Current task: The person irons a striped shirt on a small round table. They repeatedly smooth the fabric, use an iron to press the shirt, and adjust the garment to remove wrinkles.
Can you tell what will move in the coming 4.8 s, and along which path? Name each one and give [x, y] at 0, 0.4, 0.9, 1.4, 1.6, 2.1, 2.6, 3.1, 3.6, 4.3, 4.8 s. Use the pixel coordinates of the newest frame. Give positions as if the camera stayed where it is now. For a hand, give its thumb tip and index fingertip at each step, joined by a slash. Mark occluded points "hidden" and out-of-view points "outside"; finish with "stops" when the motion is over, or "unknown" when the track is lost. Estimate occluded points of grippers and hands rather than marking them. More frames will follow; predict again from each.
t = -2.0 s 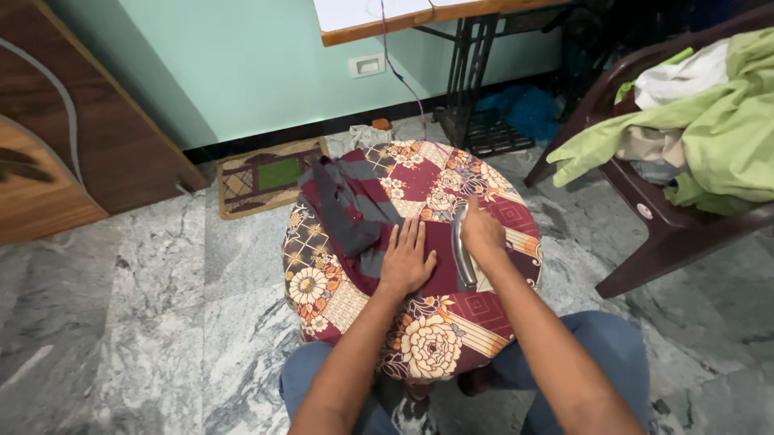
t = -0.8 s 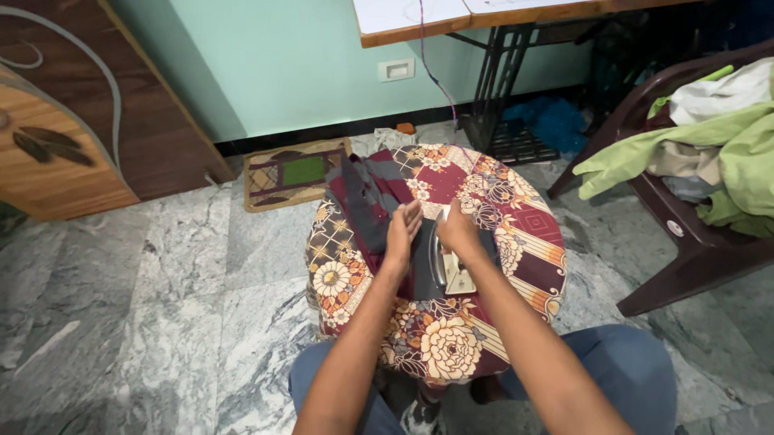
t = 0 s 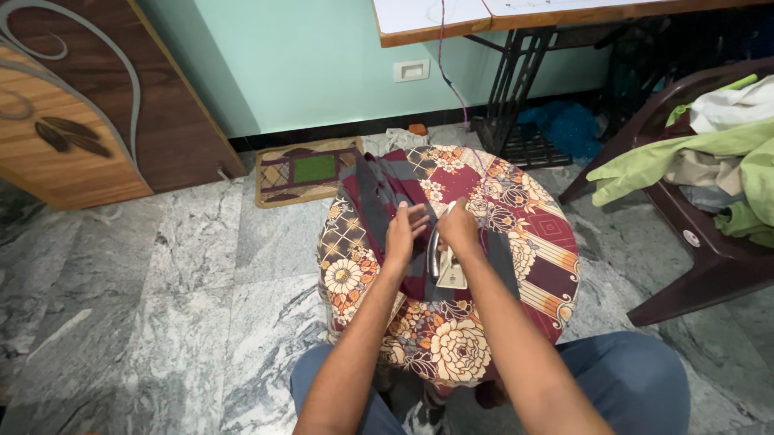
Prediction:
cream and steel clothes iron: [449, 251] [482, 262] [526, 280] [516, 185] [492, 157] [485, 162] [487, 127] outside outside outside outside
left hand: [401, 205]/[422, 207] [417, 206]/[432, 212] [420, 211]/[429, 216] [412, 208]/[426, 216] [401, 208]/[415, 213] [366, 201]/[377, 202] [426, 170]/[427, 166] [471, 4]/[468, 3] [465, 12]/[462, 14] [448, 54]/[446, 57] [430, 98]/[428, 99]
right hand: [448, 219]/[460, 210] [481, 228]/[491, 215] [516, 245]/[533, 226] [520, 166]/[534, 151] [503, 158]/[517, 151] [489, 172]/[503, 167] [492, 143]/[505, 138] outside outside outside [470, 100]/[485, 78]

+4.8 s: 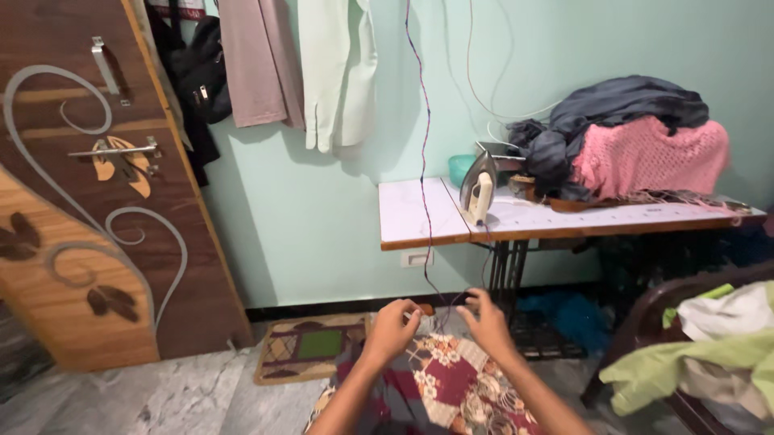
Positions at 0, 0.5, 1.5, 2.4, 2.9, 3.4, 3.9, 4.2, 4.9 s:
maroon and grey striped shirt: [389, 393] [389, 393] [412, 431] outside [393, 372] [475, 349] [494, 403] outside outside
left hand: [418, 313]/[417, 311] [390, 392]/[389, 387] [348, 433]/[347, 427] [334, 429]/[324, 402] [312, 330]/[304, 304] [320, 384]/[322, 379] [302, 366]/[308, 377] outside outside
right hand: [460, 309]/[473, 290] [400, 406]/[403, 389] outside/[383, 430] outside [416, 346]/[413, 336] [547, 241]/[538, 244] [628, 297]/[611, 298] [633, 407]/[624, 406] outside

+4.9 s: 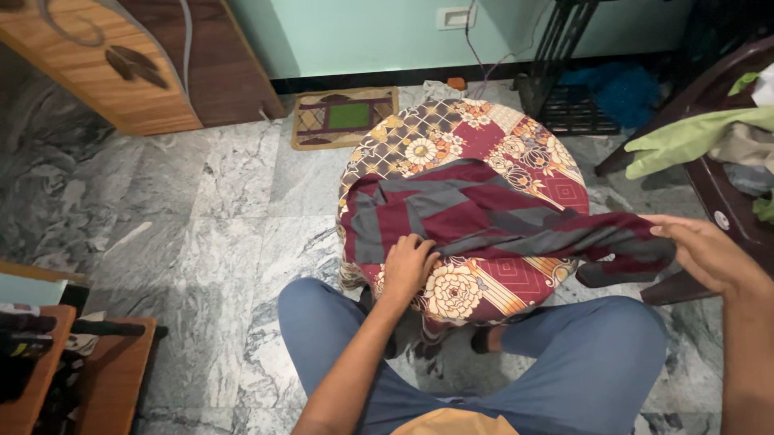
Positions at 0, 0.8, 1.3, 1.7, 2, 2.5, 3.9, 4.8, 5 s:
maroon and grey striped shirt: [478, 220] [493, 220] [501, 180] [473, 236] [456, 289] outside [461, 192] [468, 193] [469, 192]
left hand: [437, 255]/[432, 244] [415, 221]/[415, 220] [335, 123]/[343, 120] [258, 280]/[266, 279] [253, 207]/[269, 216] outside [439, 266]/[407, 245] [453, 256]/[449, 259] [399, 223]/[393, 221]
right hand: [660, 232]/[641, 222] [674, 256]/[663, 246] [716, 138]/[718, 136] [703, 275]/[700, 273] [645, 225]/[637, 223] outside [515, 260]/[525, 238] [476, 295]/[476, 287] [520, 250]/[517, 248]

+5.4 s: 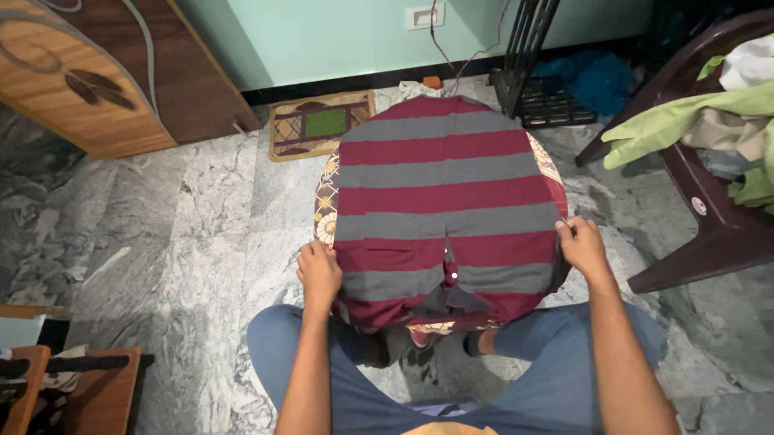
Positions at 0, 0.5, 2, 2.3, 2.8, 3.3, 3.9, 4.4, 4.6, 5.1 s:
left hand: [338, 251]/[326, 245] [338, 255]/[326, 254] [337, 133]/[340, 134] [340, 125]/[340, 125] [338, 124]/[338, 125] [464, 97]/[462, 80] [504, 99]/[503, 97] [504, 70]/[505, 66] [457, 71]/[456, 68] [342, 134]/[344, 141]
right hand: [555, 226]/[564, 229] [561, 233]/[570, 238] [505, 108]/[505, 109] [506, 106]/[504, 100] [510, 104]/[512, 103] [510, 107]/[520, 98] [513, 108]/[524, 100] [508, 98]/[513, 92] [496, 99]/[504, 91] [498, 107]/[509, 105]

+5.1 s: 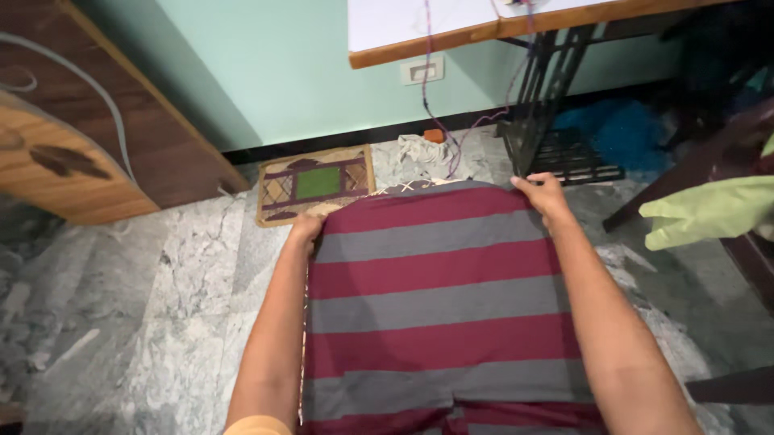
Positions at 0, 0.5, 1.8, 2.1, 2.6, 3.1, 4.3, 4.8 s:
maroon and grey striped shirt: [441, 308] [451, 329] stops
left hand: [329, 212]/[332, 217] [307, 221]/[297, 210] [338, 276]/[317, 261] [374, 251]/[358, 225] [392, 240]/[369, 211] [395, 243]/[369, 212] [323, 298]/[319, 271] [321, 316]/[307, 304]
right hand: [515, 180]/[528, 175] [534, 185]/[540, 177] [520, 258]/[556, 233] [453, 245]/[464, 214] [527, 58]/[556, 39] outside [369, 314]/[383, 290] [356, 339]/[373, 308]

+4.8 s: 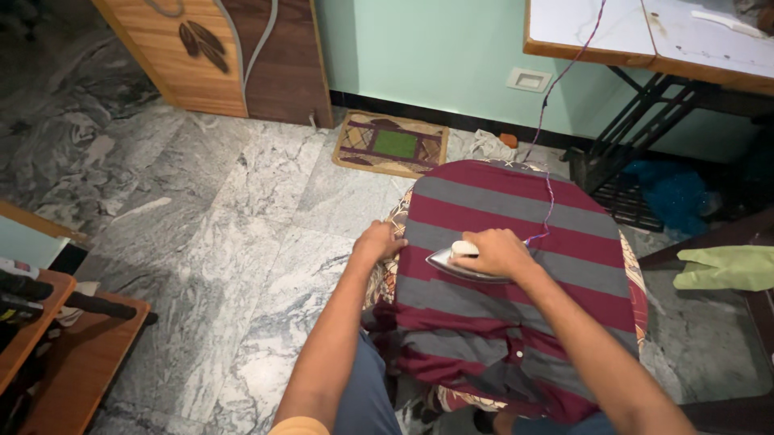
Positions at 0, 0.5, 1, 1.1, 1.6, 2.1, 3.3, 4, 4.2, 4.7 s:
cream and steel clothes iron: [469, 260] [447, 258] [434, 269] [437, 263] [446, 230] [446, 213] [492, 218] [507, 173] [522, 202] [551, 198]
left hand: [406, 243]/[392, 232] [394, 233]/[386, 231] [395, 224]/[389, 224] [393, 222]/[388, 222] [380, 219]/[376, 220] [402, 253]/[381, 229] [432, 228]/[426, 201] [442, 240]/[427, 209] [443, 239]/[428, 209] [473, 232]/[454, 202]
right hand: [452, 261]/[466, 244] [424, 261]/[442, 248] [416, 284]/[435, 263] [416, 274]/[435, 256] [422, 229]/[445, 219] [424, 219]/[441, 205] [467, 225]/[485, 212] [479, 174]/[497, 169] [493, 211]/[508, 203] [510, 201]/[537, 197]

